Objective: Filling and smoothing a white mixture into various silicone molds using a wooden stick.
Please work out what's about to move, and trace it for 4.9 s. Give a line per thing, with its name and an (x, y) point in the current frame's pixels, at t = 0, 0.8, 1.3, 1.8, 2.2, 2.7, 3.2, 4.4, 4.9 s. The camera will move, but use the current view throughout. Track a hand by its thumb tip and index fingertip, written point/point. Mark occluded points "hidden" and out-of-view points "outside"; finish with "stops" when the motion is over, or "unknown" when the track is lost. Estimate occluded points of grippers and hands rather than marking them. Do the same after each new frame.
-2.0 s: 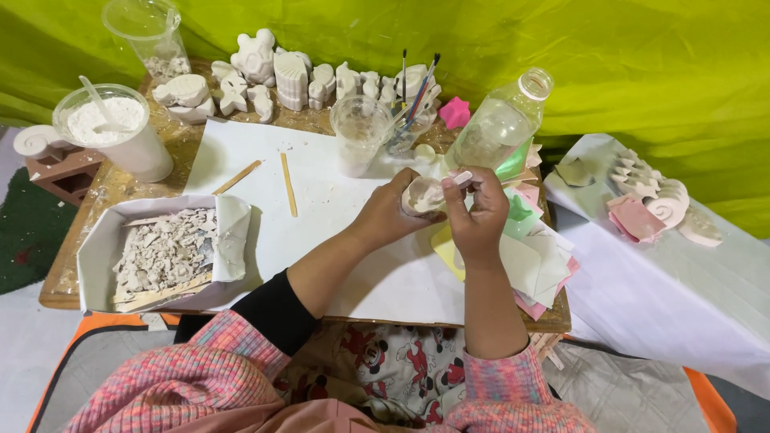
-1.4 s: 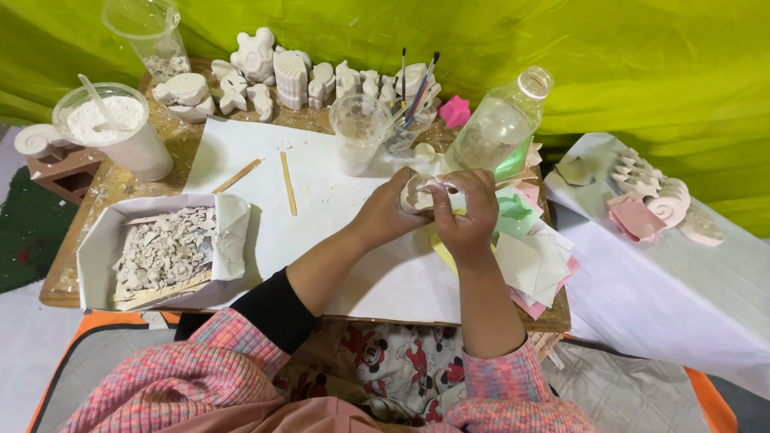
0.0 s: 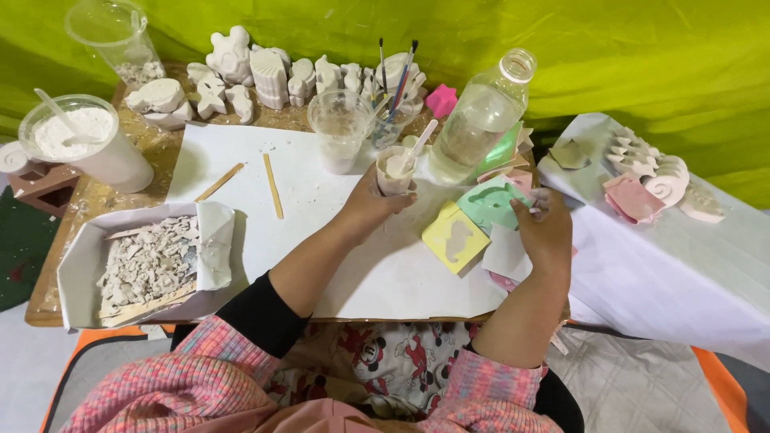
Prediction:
small plaster-coated mixing cup: (395, 168) (396, 168) (397, 168) (397, 169) (397, 170) (402, 172) (402, 164) (368, 208) (363, 207)
plaster-coated wooden stick: (419, 144) (420, 144) (421, 144) (422, 144) (423, 146) (428, 150) (428, 138) (401, 195) (399, 199)
green silicone mold with fish-shaped cavity: (493, 202) (520, 190) (528, 211) (508, 219) (513, 233) stops
green silicone mold with shell-shaped cavity: (499, 150) (499, 150) (499, 150) (499, 150) (499, 150) (502, 153) (553, 162) (354, 291) (354, 291)
left hand: (415, 197)/(405, 170) (408, 202)/(406, 164) (407, 203)/(405, 166) (406, 200)/(405, 159) (403, 205)/(406, 161) (405, 209)/(409, 168) (384, 183)/(401, 164) (342, 189)/(371, 203) (338, 186)/(363, 200)
right hand: (514, 202)/(533, 197) (556, 194)/(565, 195) (567, 206)/(579, 196) (536, 195)/(546, 185) (542, 165)/(544, 161) (514, 155)/(523, 164) (587, 177)/(582, 183) (507, 247)/(503, 240) (417, 220)/(428, 196)

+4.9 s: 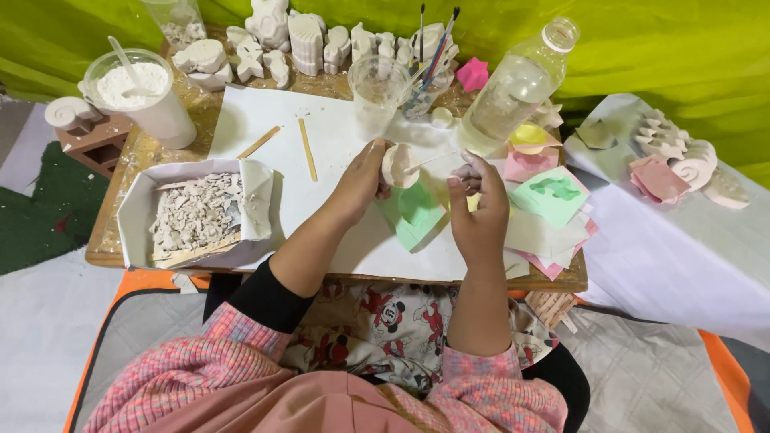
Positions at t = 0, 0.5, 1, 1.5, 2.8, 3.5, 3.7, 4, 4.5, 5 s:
small plaster-coated mixing cup: (401, 166) (406, 177) (407, 184) (412, 188) (416, 193) stops
plaster-coated wooden stick: (436, 160) (438, 188) (438, 201) (444, 200) (449, 197) (447, 195) (445, 200) (451, 199) stops
left hand: (379, 144)/(400, 160) (386, 144)/(403, 163) (390, 152)/(402, 165) (401, 161)/(404, 168) (401, 163)/(412, 168) (405, 169)/(419, 173) (407, 172)/(419, 175) (410, 172)/(418, 175) (415, 176)/(420, 176) (409, 171)/(417, 173)
right hand: (454, 178)/(466, 157) (447, 190)/(459, 187) (453, 209)/(466, 208) (465, 206)/(477, 209) (474, 202)/(474, 204) (467, 201)/(474, 199) (461, 201)/(472, 199) (474, 201)/(488, 199) (478, 203)/(493, 202) (480, 200)/(495, 204)

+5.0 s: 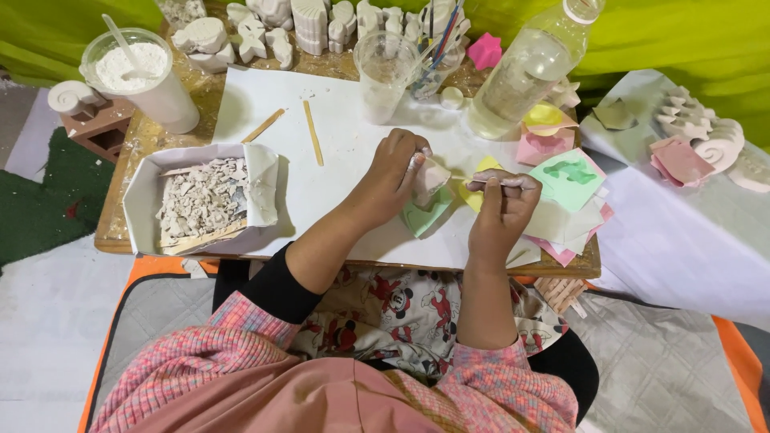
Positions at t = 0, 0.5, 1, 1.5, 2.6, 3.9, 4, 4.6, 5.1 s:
small plaster-coated mixing cup: (431, 178) (431, 172) (433, 170) (433, 171) (432, 169) (426, 158) (420, 156) (409, 152) (408, 152)
plaster-coated wooden stick: (464, 179) (466, 186) (466, 181) (465, 186) (459, 197) (456, 201) (455, 202) (451, 196) (443, 200)
left hand: (419, 151)/(428, 154) (411, 142)/(426, 148) (412, 143)/(426, 147) (411, 143)/(423, 146) (410, 140)/(423, 146) (399, 130)/(418, 132) (392, 126)/(414, 129) (375, 125)/(399, 131) (376, 126)/(400, 132)
right hand: (493, 181)/(509, 185) (488, 184)/(501, 192) (496, 184)/(507, 194) (487, 188)/(502, 198) (470, 208)/(487, 221) (475, 209)/(491, 193) (461, 208)/(491, 183) (462, 204)/(463, 183) (456, 208)/(449, 199)

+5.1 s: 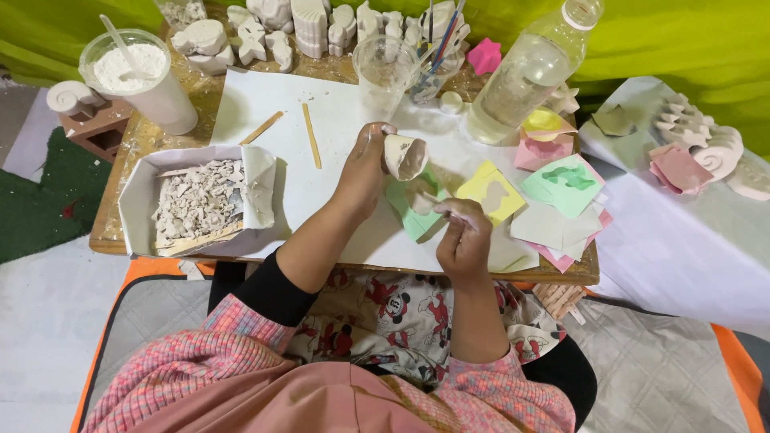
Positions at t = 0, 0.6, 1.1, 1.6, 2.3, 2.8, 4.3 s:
small plaster-coated mixing cup: (405, 158) (394, 145) (397, 138) (405, 150) (406, 152) (419, 165) (437, 156)
plaster-coated wooden stick: (440, 206) (437, 205) (438, 204) (439, 200) (443, 197) (448, 195) (464, 190)
left hand: (374, 131)/(398, 137) (366, 132)/(381, 124) (369, 131)/(385, 117) (379, 135)/(403, 125) (378, 134)/(401, 126) (396, 143)/(420, 141) (427, 132)/(446, 135)
right hand: (454, 214)/(447, 205) (452, 215)/(443, 212) (454, 214)/(452, 196) (446, 207)/(444, 194) (460, 203)/(462, 194) (482, 222)/(487, 228) (473, 199)/(466, 189)

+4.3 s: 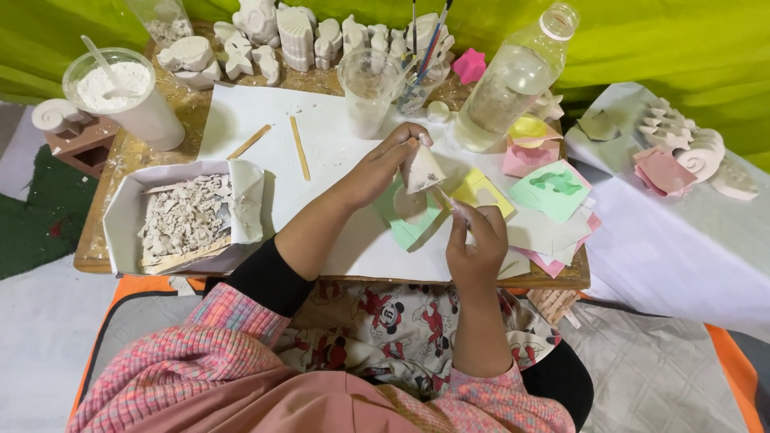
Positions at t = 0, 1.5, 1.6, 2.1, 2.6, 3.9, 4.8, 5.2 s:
plaster-coated wooden stick: (450, 201) (440, 208) (442, 209) (444, 207) (449, 209) (434, 208) (445, 209) (442, 218)
right hand: (459, 210)/(452, 200) (449, 222)/(444, 217) (453, 220)/(447, 216) (462, 214)/(450, 212) (470, 215)/(459, 215) (439, 220)/(440, 211) (445, 213)/(447, 208) (447, 227)/(453, 223)

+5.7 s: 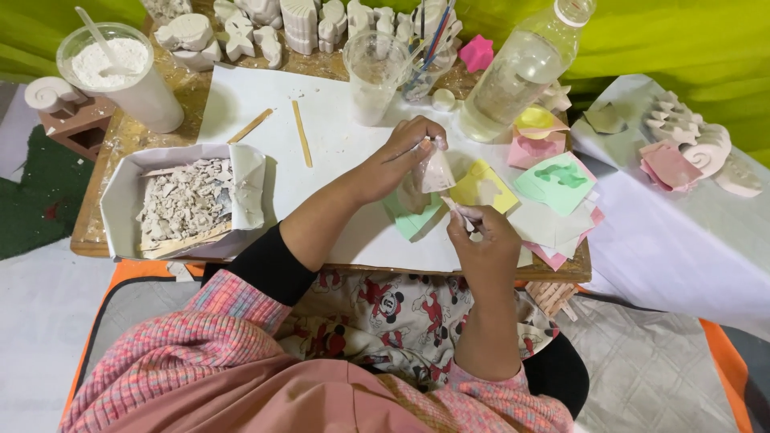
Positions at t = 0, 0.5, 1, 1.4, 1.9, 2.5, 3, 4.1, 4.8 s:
small plaster-coated mixing cup: (436, 170) (425, 153) (424, 148) (433, 161) (431, 154) (435, 158) (433, 154) (423, 132) (419, 138)
plaster-coated wooden stick: (456, 210) (460, 197) (447, 197) (459, 196) (453, 196) (458, 201) (462, 199) (435, 190) (459, 196)
left hand: (429, 136)/(446, 143) (413, 119)/(431, 125) (410, 115)/(428, 120) (420, 125)/(434, 128) (418, 123)/(433, 123) (418, 128)/(429, 129) (416, 126)/(428, 126) (400, 104)/(413, 101) (407, 110)/(414, 109)
right hand: (456, 215)/(461, 212) (472, 212)/(476, 213) (462, 210)/(466, 214) (462, 197)/(465, 199) (462, 203)/(466, 205) (471, 208)/(474, 210) (471, 203)/(474, 205) (442, 187)/(438, 184) (495, 214)/(484, 210)

